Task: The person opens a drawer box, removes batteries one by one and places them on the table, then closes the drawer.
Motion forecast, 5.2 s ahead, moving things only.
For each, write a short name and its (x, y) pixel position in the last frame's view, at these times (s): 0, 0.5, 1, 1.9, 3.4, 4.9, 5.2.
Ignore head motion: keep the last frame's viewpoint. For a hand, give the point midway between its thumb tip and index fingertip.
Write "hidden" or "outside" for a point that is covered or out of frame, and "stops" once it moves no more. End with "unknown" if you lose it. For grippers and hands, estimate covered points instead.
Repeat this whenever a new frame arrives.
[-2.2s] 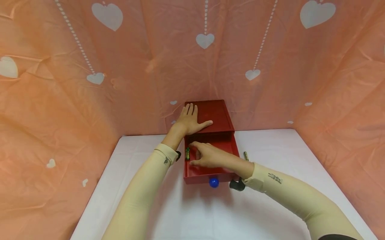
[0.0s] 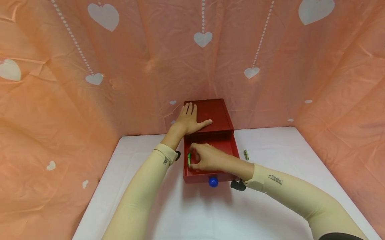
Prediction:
green and black battery: (189, 159) (195, 155) (205, 147) (225, 140) (248, 144) (249, 154) (248, 154)
right hand: (187, 161) (194, 157) (204, 151) (224, 144) (247, 147) (248, 156) (248, 156)

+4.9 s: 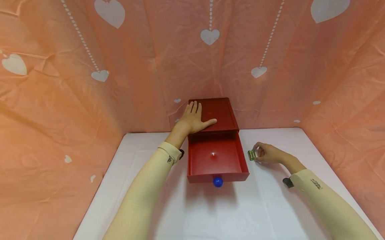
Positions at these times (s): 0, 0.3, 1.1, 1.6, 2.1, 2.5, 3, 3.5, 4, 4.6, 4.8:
right hand: (252, 156) (252, 157) (252, 156) (252, 151) (249, 148) (248, 147) (246, 150) (241, 158) (236, 168) (229, 182) (226, 187)

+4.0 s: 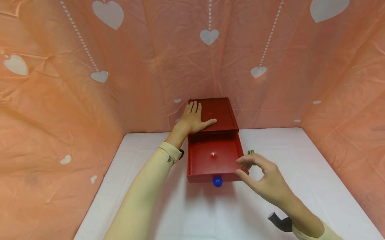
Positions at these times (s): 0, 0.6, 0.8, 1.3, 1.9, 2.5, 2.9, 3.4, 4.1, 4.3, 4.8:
red drawer with blue knob: (217, 159) (217, 159) (217, 159) (217, 159) (217, 159) (216, 159) (215, 157) (215, 154) (215, 149) (215, 148) (214, 145)
right hand: (235, 169) (228, 183) (225, 188) (220, 194) (217, 193) (215, 189) (214, 185) (213, 178) (213, 168) (213, 166) (212, 160)

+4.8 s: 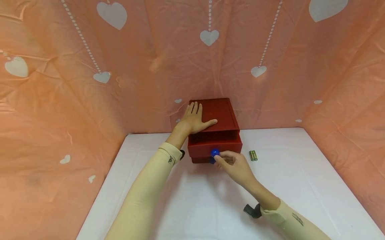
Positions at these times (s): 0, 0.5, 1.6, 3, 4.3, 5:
red drawer with blue knob: (215, 145) (215, 140) (214, 137) stops
right hand: (212, 159) (212, 151) (211, 144) (216, 149) (210, 154) (210, 153)

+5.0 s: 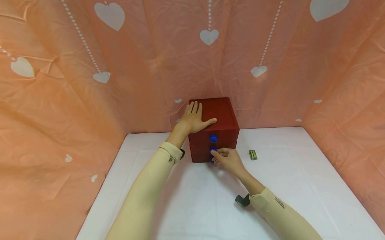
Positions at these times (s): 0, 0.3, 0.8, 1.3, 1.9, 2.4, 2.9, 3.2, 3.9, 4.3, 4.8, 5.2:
red drawer with blue knob: (213, 149) (213, 149) (213, 149) (213, 149) (213, 150) (213, 152) (213, 154) (213, 155) (213, 158) (214, 159) stops
right hand: (210, 154) (210, 154) (210, 153) (210, 153) (210, 156) (210, 161) (211, 165) (211, 167) (210, 174) (211, 177) (212, 181) (212, 183)

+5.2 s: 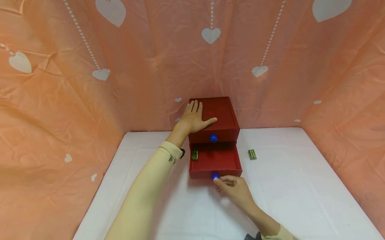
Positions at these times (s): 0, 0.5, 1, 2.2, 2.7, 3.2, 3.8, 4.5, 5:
right hand: (212, 182) (213, 185) (213, 189) (214, 193) (217, 195) (214, 190) (209, 173) (201, 162) (198, 160)

